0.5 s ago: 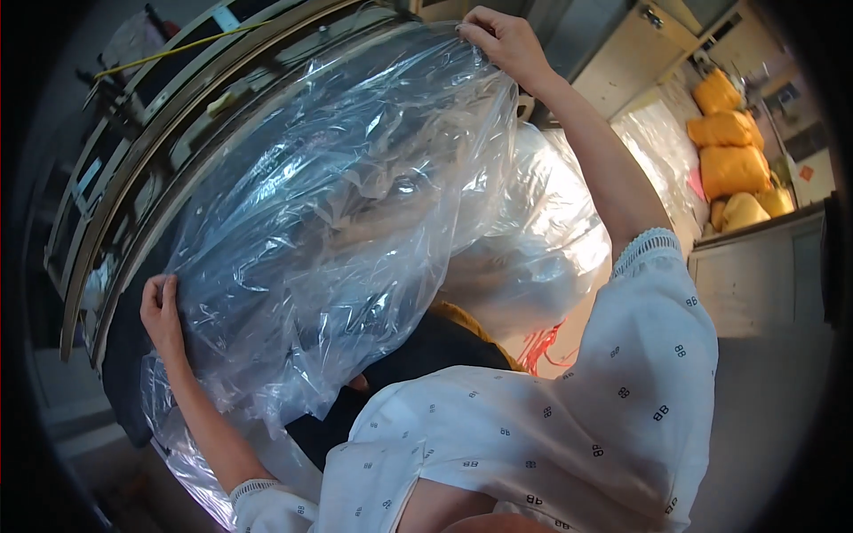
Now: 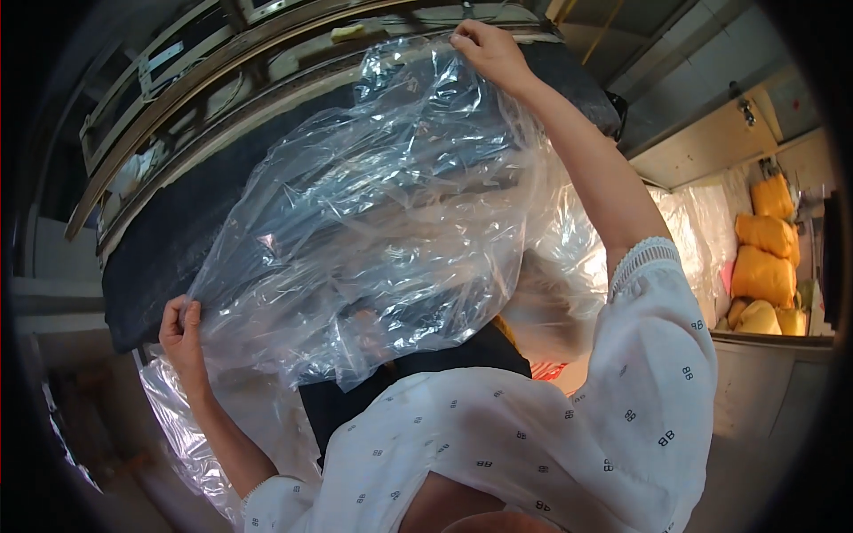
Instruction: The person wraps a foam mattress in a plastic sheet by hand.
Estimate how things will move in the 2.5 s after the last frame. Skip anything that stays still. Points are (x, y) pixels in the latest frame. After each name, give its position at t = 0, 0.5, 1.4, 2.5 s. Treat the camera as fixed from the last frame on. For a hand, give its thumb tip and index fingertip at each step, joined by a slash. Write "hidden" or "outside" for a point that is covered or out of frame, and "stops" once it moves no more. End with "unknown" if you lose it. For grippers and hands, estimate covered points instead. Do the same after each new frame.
clear plastic sheet: (376, 220) (334, 280) (279, 258) (300, 217)
left hand: (193, 304)/(193, 306) (184, 421)/(183, 421) (109, 355)/(110, 346) (121, 207)/(125, 214)
right hand: (457, 38)/(464, 40) (360, 113)/(364, 105) (373, 14)/(373, 21) (451, 15)/(469, 23)

